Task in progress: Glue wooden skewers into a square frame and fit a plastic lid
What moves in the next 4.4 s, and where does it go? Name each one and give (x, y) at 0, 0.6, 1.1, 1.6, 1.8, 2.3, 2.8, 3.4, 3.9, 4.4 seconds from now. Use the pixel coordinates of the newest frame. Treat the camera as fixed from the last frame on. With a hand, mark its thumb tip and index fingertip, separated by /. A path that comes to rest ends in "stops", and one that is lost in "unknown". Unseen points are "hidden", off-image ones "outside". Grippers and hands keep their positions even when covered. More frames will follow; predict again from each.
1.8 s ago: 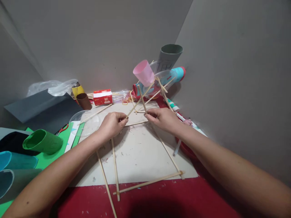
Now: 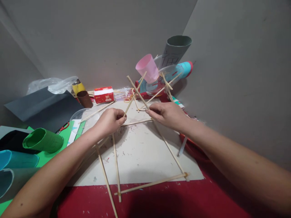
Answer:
wooden skewer: (130, 104) (131, 149) (105, 189) (65, 208) (62, 198) (59, 198) (61, 192) (66, 180) stops
wooden skewer: (146, 106) (151, 139) (137, 175) (105, 170) (99, 169) (82, 131) stops
left hand: (126, 120)/(123, 125) (142, 145)/(137, 150) (125, 163)/(127, 168) (96, 165)/(98, 168) (94, 163)/(93, 168) (99, 162)/(87, 173) (90, 158)/(83, 162) (89, 157)/(87, 157) (94, 141)/(90, 142) (88, 153)/(86, 154)
right hand: (147, 112)/(154, 118) (150, 142)/(155, 151) (133, 193)/(143, 198) (115, 210)/outside (125, 200)/(137, 213) (134, 185)/(141, 193) (138, 180)/(146, 189) (138, 182)/(141, 190) (136, 173)/(136, 169) (138, 181)/(142, 188)

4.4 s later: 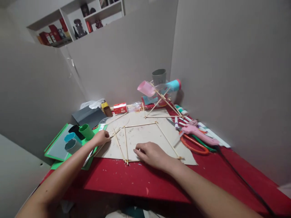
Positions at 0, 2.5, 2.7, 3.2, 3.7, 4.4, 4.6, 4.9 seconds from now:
wooden skewer: (98, 149) hidden hidden (97, 132) stops
left hand: (110, 140)/(109, 140) (103, 125)/(103, 124) (105, 128)/(103, 123) (112, 131)/(113, 128) (126, 142)/(124, 145) (126, 140)/(125, 141) (126, 139)/(125, 140) (122, 129)/(122, 131)
right hand: (136, 150)/(140, 157) (138, 149)/(141, 152) (144, 140)/(148, 145) (160, 135)/(163, 135) (164, 134)/(164, 135) (165, 133)/(163, 130) (165, 132)/(164, 128) (160, 131)/(158, 126)

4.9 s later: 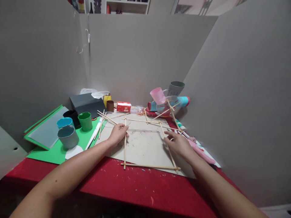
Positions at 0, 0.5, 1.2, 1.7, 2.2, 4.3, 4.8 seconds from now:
square wooden skewer frame: (147, 144) (134, 142) (131, 146) (133, 147) (134, 150) stops
left hand: (128, 127)/(128, 129) (116, 118)/(117, 120) (116, 119)/(116, 119) (118, 121)/(119, 121) (119, 122)/(120, 122) (117, 125)/(116, 124) (116, 125)/(115, 123)
right hand: (165, 138)/(163, 133) (155, 137)/(150, 133) (150, 129)/(149, 132) (153, 126)/(152, 126) (153, 128)/(153, 128) (150, 131)/(150, 131) unknown

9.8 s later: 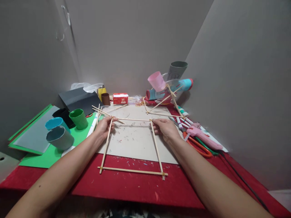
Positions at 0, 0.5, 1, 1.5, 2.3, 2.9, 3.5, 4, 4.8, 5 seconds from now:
square wooden skewer frame: (132, 145) (132, 146) (139, 146) (132, 145) (130, 144) (129, 147) (129, 147) (130, 147) (130, 149) (131, 150)
left hand: (113, 118)/(114, 117) (114, 119)/(114, 118) (115, 120)/(115, 120) (114, 116)/(112, 114) (154, 118)/(148, 124) (150, 121)/(146, 127) (152, 121)/(148, 127) (153, 122)/(147, 128) (150, 124)/(148, 129) (150, 125)/(148, 129)
right hand: (151, 120)/(152, 123) (153, 123)/(154, 125) (154, 121)/(154, 123) (154, 119)/(154, 121) (151, 118)/(152, 118) (151, 122)/(150, 123) (148, 124)/(150, 125) (149, 121)/(151, 123) (147, 124)/(149, 127) (150, 125)/(152, 130)

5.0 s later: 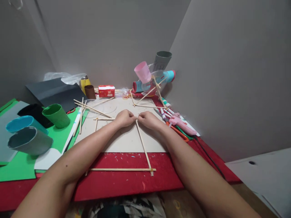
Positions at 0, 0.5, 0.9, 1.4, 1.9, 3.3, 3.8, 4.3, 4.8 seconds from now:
square wooden skewer frame: (118, 145) (119, 144) (120, 144) (120, 145) (120, 145) (118, 144) (115, 144) (114, 139) (118, 143)
right hand: (136, 118)/(139, 123) (141, 119)/(140, 120) (141, 120)/(141, 121) (142, 120)/(141, 123) (136, 121)/(139, 122) (134, 121)/(135, 122) (133, 119)/(135, 119) (133, 117)/(135, 116) (134, 121)/(134, 120)

